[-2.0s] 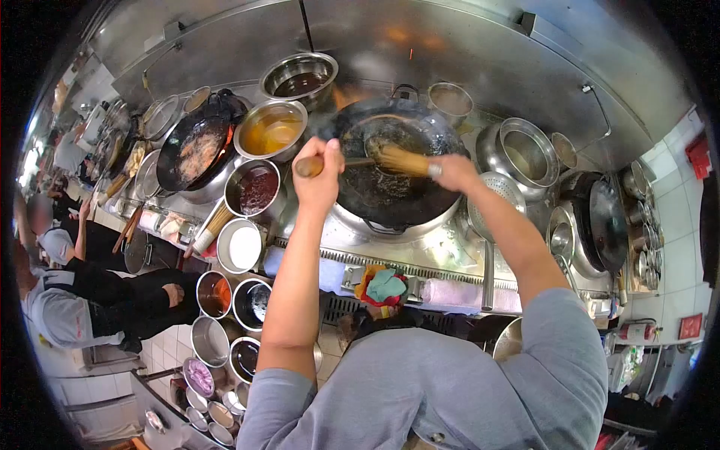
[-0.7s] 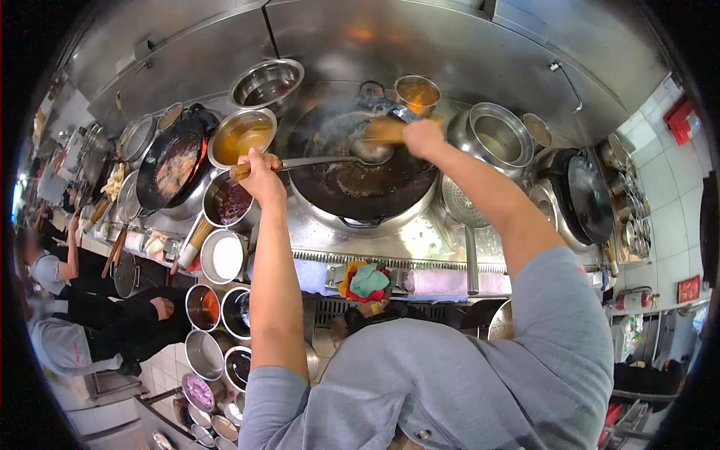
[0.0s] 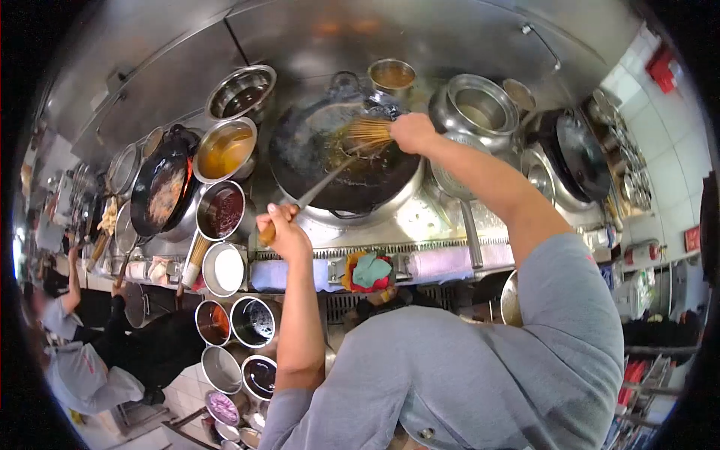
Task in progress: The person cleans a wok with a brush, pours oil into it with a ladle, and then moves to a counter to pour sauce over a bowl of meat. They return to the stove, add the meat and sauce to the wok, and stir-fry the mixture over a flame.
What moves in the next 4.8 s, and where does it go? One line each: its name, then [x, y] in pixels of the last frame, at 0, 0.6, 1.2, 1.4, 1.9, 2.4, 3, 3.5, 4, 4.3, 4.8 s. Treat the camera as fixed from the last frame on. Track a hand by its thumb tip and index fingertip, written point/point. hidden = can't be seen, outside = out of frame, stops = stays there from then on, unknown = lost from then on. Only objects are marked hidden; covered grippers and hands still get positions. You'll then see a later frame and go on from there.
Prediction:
bamboo wok brush: [374, 132] [360, 129] [373, 116] [359, 130] [378, 141] [409, 92] [500, 123] [539, 173] [537, 167] [559, 145] [371, 189]
steel ladle with wooden grip: [327, 180] [300, 166] [305, 147] [308, 141] [326, 134] [344, 179] [410, 153] [428, 162] [468, 166] [522, 219] [416, 213]
left hand: [269, 201]/[274, 212] [253, 161]/[258, 175] [254, 136]/[258, 150] [251, 129]/[257, 142] [292, 112]/[290, 129] [315, 227]/[319, 221] [331, 213]/[325, 202] [362, 234]/[351, 241] [412, 245]/[407, 241] [497, 275]/[500, 263] [370, 207]/[362, 208]
right hand: [404, 143]/[400, 140] [385, 126]/[387, 126] [391, 117]/[393, 118] [386, 127]/[387, 128] [405, 141]/[406, 142] [447, 122]/[442, 99] [493, 187]/[522, 160] [554, 199]/[554, 171] [552, 192]/[548, 172] [566, 181]/[572, 159] [407, 200]/[396, 184]

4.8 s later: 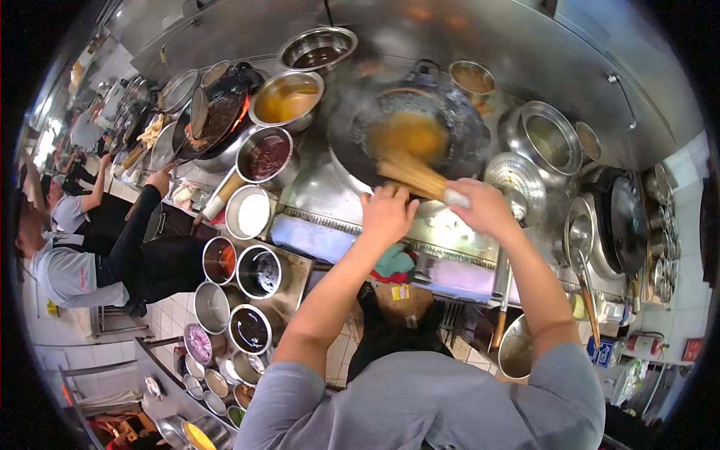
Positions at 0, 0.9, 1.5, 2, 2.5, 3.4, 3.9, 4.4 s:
large black two-handled wok: [409, 135] [407, 137] [409, 130] [404, 130] [402, 131] [395, 127] [394, 125] [402, 129]
bamboo wok brush: [423, 180] [403, 92] [397, 158] [449, 140] [445, 108] [459, 133] [456, 132] [449, 169]
left hand: [417, 197]/[408, 196] [405, 202]/[403, 196] [408, 201]/[402, 196] [407, 201]/[399, 198] [404, 202]/[401, 197] [392, 195]/[386, 195] [392, 189]/[382, 195] [369, 179]/[372, 182]
right hand: [456, 204]/[449, 184] [394, 112]/[399, 106] [410, 162]/[414, 157] [461, 140]/[464, 136] [451, 121]/[457, 120] [468, 138]/[477, 138] [465, 143]/[468, 140] [468, 180]/[467, 171]

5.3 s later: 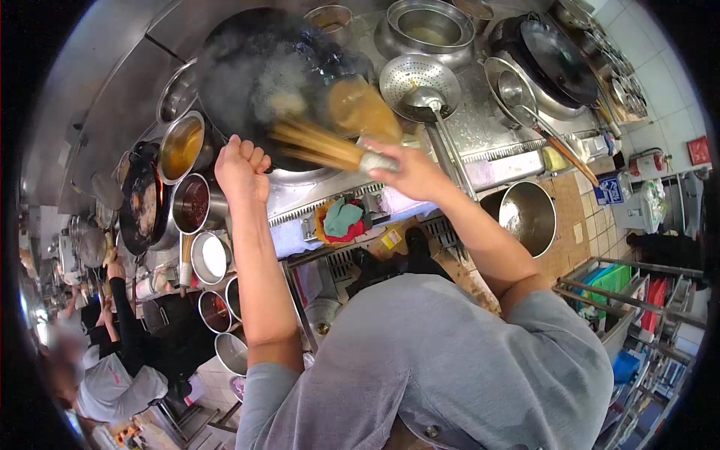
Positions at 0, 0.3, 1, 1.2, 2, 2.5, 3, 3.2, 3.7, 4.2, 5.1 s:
large black two-handled wok: [287, 90] [305, 88] [285, 124] [292, 108] [295, 95] [286, 102] [285, 111] [285, 111] [285, 111] [285, 111] [292, 113]
bamboo wok brush: [335, 150] [333, 101] [429, 129] [397, 154] [406, 154] stops
steel ladle with wooden grip: [446, 137] [446, 137] [446, 137] [446, 137] [451, 32] [446, 8] [397, 101] [378, 134] [447, 22] [441, 38] [390, 107]
left hand: [238, 133]/[236, 149] [286, 151]/[283, 165] [253, 196]/[254, 209] [271, 168]/[273, 180] [314, 156]/[312, 154] [315, 158]/[311, 153] [308, 197]/[304, 182] [321, 263]/[324, 255] [344, 306]/[343, 310] [324, 234]/[321, 240] [314, 160]/[312, 153]
right hand: [376, 167]/[373, 135] [347, 129]/[357, 108] [448, 152]/[444, 138] [422, 183]/[417, 174] [454, 49]/[454, 53] [478, 6]/[452, 10] [474, 132]/[426, 129] [452, 177]/[417, 173] [461, 74]/[463, 58] [459, 28]/[464, 30] [451, 132]/[417, 134]

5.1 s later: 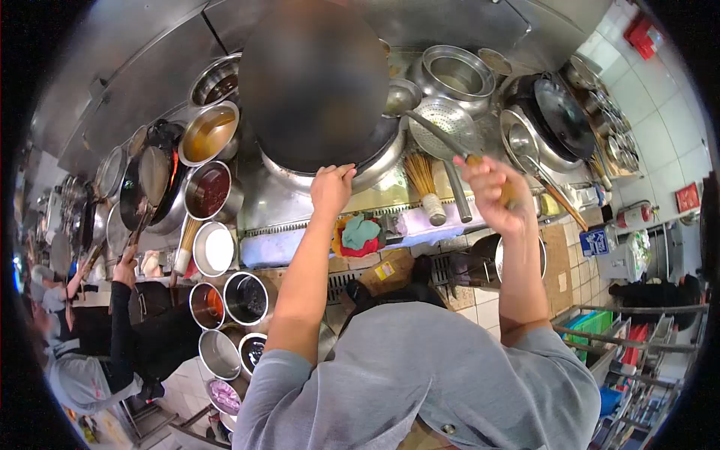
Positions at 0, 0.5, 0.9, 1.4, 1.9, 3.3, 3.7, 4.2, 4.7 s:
bamboo wok brush: [424, 186] [424, 186] [424, 186] [424, 186] hidden [423, 184] [445, 146] [346, 106] [369, 130]
steel ladle with wooden grip: [438, 134] [489, 89] [478, 91] [514, 144] [506, 193] [468, 177] stops
perforated steel skimmer: [442, 128] [442, 128] [445, 133] [450, 127] [442, 155] [442, 123] stops
left hand: [352, 170]/[351, 164] [455, 242]/[452, 242] [469, 177]/[475, 184] [490, 159]/[489, 163] [468, 192]/[465, 196] [347, 161]/[342, 161] [345, 167]/[341, 168] [344, 170]/[340, 173] [342, 169]/[338, 174]
right hand: [493, 157]/[466, 155] [509, 122]/[510, 111] [501, 88]/[505, 90] [549, 168]/[538, 165] [515, 242]/[518, 222] [430, 209]/[439, 196] [460, 187]/[460, 157] [329, 99]/[333, 95] [354, 115]/[351, 109]

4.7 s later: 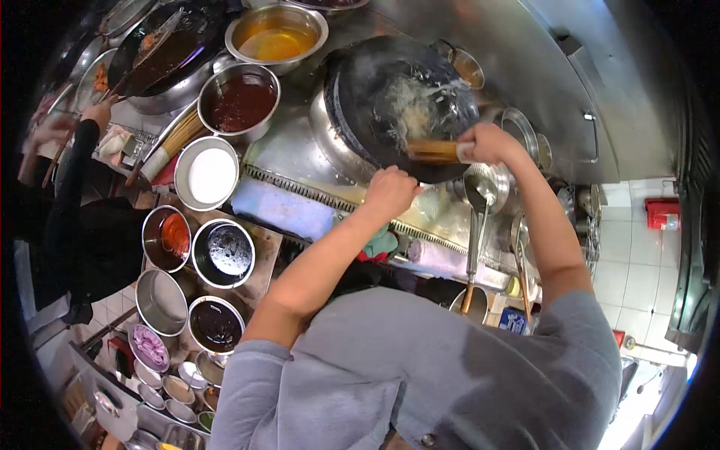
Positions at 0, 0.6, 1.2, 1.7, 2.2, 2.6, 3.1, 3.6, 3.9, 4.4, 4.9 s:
bamboo wok brush: [440, 151] [439, 128] [439, 106] [436, 137] [421, 77] [394, 82] [399, 77] [412, 82] [435, 96] [426, 104] [424, 128]
right hand: [465, 148]/[460, 136] [461, 123]/[457, 117] [462, 103]/[458, 98] [457, 128]/[451, 122] [430, 90]/[430, 88] [405, 100]/[404, 96] [423, 93]/[417, 91] [424, 95]/[422, 95] [442, 101]/[446, 100] [443, 117]/[445, 117] [441, 148]/[441, 141]

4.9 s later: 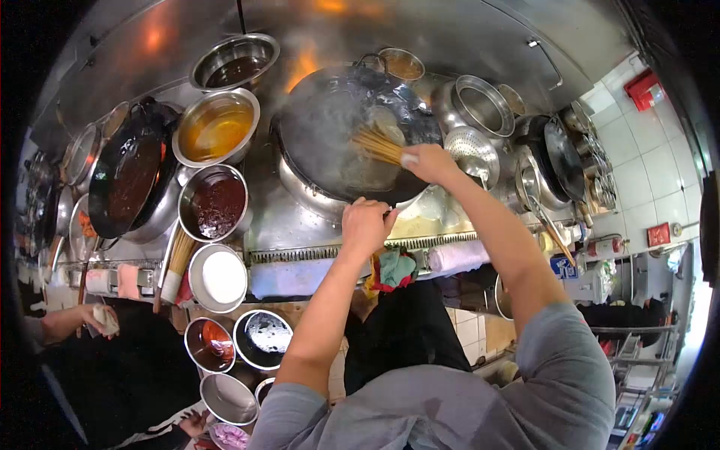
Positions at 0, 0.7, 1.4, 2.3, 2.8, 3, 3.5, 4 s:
large black two-handled wok: [358, 136] [359, 135] [363, 136] [372, 139] [372, 139] [372, 139] [372, 139] [366, 139]
bamboo wok brush: [385, 147] [377, 140] [397, 130] [473, 228] [461, 236] [466, 235] [508, 218] [432, 177]
left hand: [397, 212]/[387, 212] [396, 207]/[381, 208] [396, 207]/[380, 211] [379, 366]/[372, 366] [363, 402]/[360, 398] [359, 392]/[357, 387] [423, 290]/[417, 287] [409, 210]/[396, 212]
right hand: [408, 159]/[406, 151] [397, 132]/[395, 127] [420, 125]/[413, 118] [482, 254]/[480, 233] [470, 255]/[464, 239] [471, 250]/[467, 235] [514, 247]/[510, 223] [469, 174]/[456, 160]

